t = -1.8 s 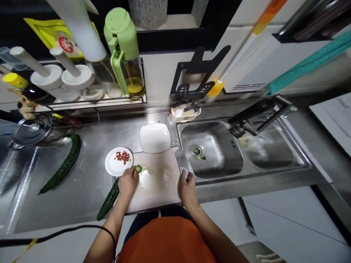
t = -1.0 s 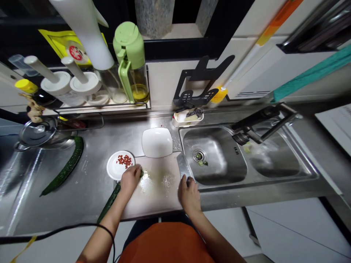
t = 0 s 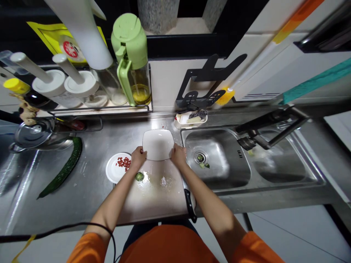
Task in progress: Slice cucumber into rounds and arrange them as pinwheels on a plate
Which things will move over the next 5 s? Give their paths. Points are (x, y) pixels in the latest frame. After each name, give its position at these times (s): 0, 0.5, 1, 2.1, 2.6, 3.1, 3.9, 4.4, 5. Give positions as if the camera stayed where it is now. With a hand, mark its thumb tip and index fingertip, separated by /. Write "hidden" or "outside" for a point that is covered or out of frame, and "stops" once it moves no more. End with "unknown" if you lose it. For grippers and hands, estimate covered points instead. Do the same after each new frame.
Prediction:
white rounded square plate: (159, 145) (161, 163) (162, 178) stops
thin halved cucumber slice: hidden hidden hidden hidden hidden (138, 179) (158, 184) (159, 184) (160, 176)
left hand: (146, 151)/(145, 150) (146, 172)/(144, 172) (147, 188)/(145, 189) (135, 181)/(136, 182) (135, 180)/(137, 178) (138, 181)/(137, 181) (157, 183)/(157, 183) (158, 181)/(160, 180) (159, 173)/(158, 170)
right hand: (175, 150)/(173, 148) (179, 169)/(178, 163) (177, 186)/(180, 178) (177, 186)/(181, 176) (177, 188)/(182, 174) (178, 187)/(182, 174) (162, 182)/(161, 183) (162, 186)/(161, 187) (165, 179)/(164, 179)

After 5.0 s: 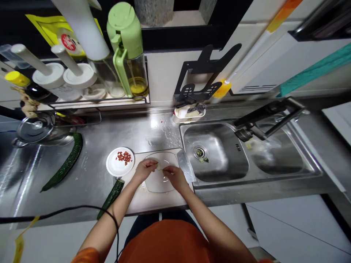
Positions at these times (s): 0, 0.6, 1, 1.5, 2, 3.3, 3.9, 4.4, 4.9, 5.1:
thin halved cucumber slice: (160, 168) (160, 157) (160, 156) (160, 155) (160, 156) stops
left hand: (158, 165)/(157, 163) (157, 156)/(160, 155) (158, 155)/(159, 153) (158, 155)/(160, 153) (158, 159)/(160, 157) (137, 176)/(135, 170) (137, 173)/(137, 171) (138, 172)/(137, 167) stops
right hand: (164, 171)/(163, 172) (165, 161)/(163, 161) (164, 160)/(162, 162) (163, 163)/(162, 163) (163, 166)/(161, 163) (166, 179)/(163, 177) (167, 181)/(163, 179) stops

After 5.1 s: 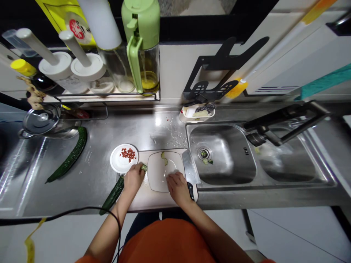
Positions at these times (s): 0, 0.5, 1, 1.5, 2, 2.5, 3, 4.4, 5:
thin halved cucumber slice: hidden hidden hidden hidden (141, 172) (156, 174) (159, 176) (164, 163) (164, 156)
left hand: (142, 170)/(142, 164) (142, 169)/(141, 166) (142, 170)/(143, 168) (142, 171)/(142, 167) (143, 174)/(142, 172) (156, 178)/(155, 173) (161, 179)/(157, 175) (161, 166)/(160, 164) (160, 160)/(161, 159)
right hand: (170, 181)/(166, 179) (170, 181)/(166, 179) (170, 181)/(166, 179) (169, 181)/(166, 181) (169, 182)/(165, 181) (159, 174)/(156, 172) (160, 178)/(160, 179) (168, 162)/(167, 165) (169, 155)/(167, 157)

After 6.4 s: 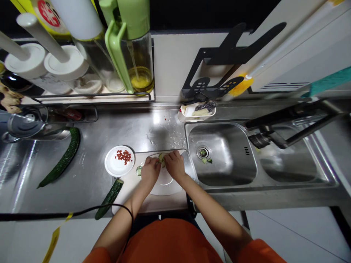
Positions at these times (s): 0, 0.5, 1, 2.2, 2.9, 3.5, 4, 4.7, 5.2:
thin halved cucumber slice: hidden hidden hidden hidden (136, 173) (156, 180) (162, 182) (169, 181) (173, 173)
left hand: (158, 163)/(159, 161) (158, 163)/(159, 162) (157, 164)/(158, 162) (138, 176)/(137, 170) (137, 176)/(137, 175) (157, 180)/(155, 179) (158, 174)/(161, 180) (168, 180)/(168, 176) (170, 175)/(170, 175)
right hand: (166, 159)/(165, 160) (170, 160)/(166, 158) (166, 171)/(162, 169) (165, 187)/(162, 185) (163, 188)/(160, 187) (159, 180)/(157, 176) (163, 181)/(165, 182) (173, 181)/(173, 183) (178, 173)/(178, 175)

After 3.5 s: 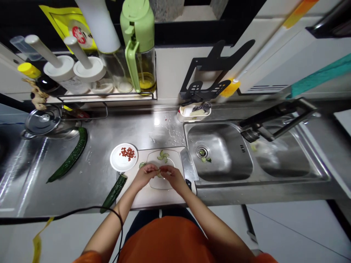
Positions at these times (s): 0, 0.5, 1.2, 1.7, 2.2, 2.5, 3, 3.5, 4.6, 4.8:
thin halved cucumber slice: (159, 172) (165, 174) (171, 173) (175, 168) (176, 166) (176, 167) (178, 167) (178, 166) (175, 166) (175, 166)
left hand: (160, 171)/(158, 171) (161, 166)/(163, 174) (170, 172)/(170, 169) (171, 170)/(171, 169) (173, 168)/(173, 169) (172, 168)/(173, 169) (173, 171)/(173, 170) (172, 170)/(173, 170) (142, 171)/(143, 167) (140, 172)/(139, 167)
right hand: (162, 172)/(160, 169) (165, 172)/(167, 174) (174, 172)/(174, 174) (179, 167)/(178, 169) (179, 165)/(179, 166) (180, 165)/(180, 165) (180, 177)/(179, 169) (181, 176)/(179, 167) (172, 181)/(170, 175) (170, 182)/(167, 177)

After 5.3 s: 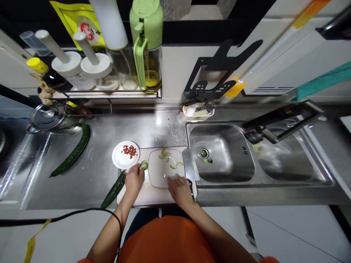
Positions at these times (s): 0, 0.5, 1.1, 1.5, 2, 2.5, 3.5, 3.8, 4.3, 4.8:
thin halved cucumber slice: hidden hidden hidden (142, 167) (155, 175) (167, 178) (175, 175) (178, 172) (178, 166) (177, 166)
left hand: (142, 169)/(141, 166) (141, 169)/(142, 165) (142, 169)/(142, 165) (142, 170)/(143, 169) (155, 174)/(154, 172) (168, 175)/(167, 172) (176, 173)/(174, 169) (176, 171)/(175, 170) (175, 164)/(176, 163) (175, 163)/(176, 162)
right hand: (170, 183)/(168, 178) (170, 184)/(167, 179) (170, 185)/(167, 180) (170, 185)/(167, 181) (167, 177)/(163, 172) (169, 175)/(168, 176) (179, 177)/(177, 179) (181, 175)/(179, 178) (183, 169)/(179, 169) (182, 167)/(179, 169)

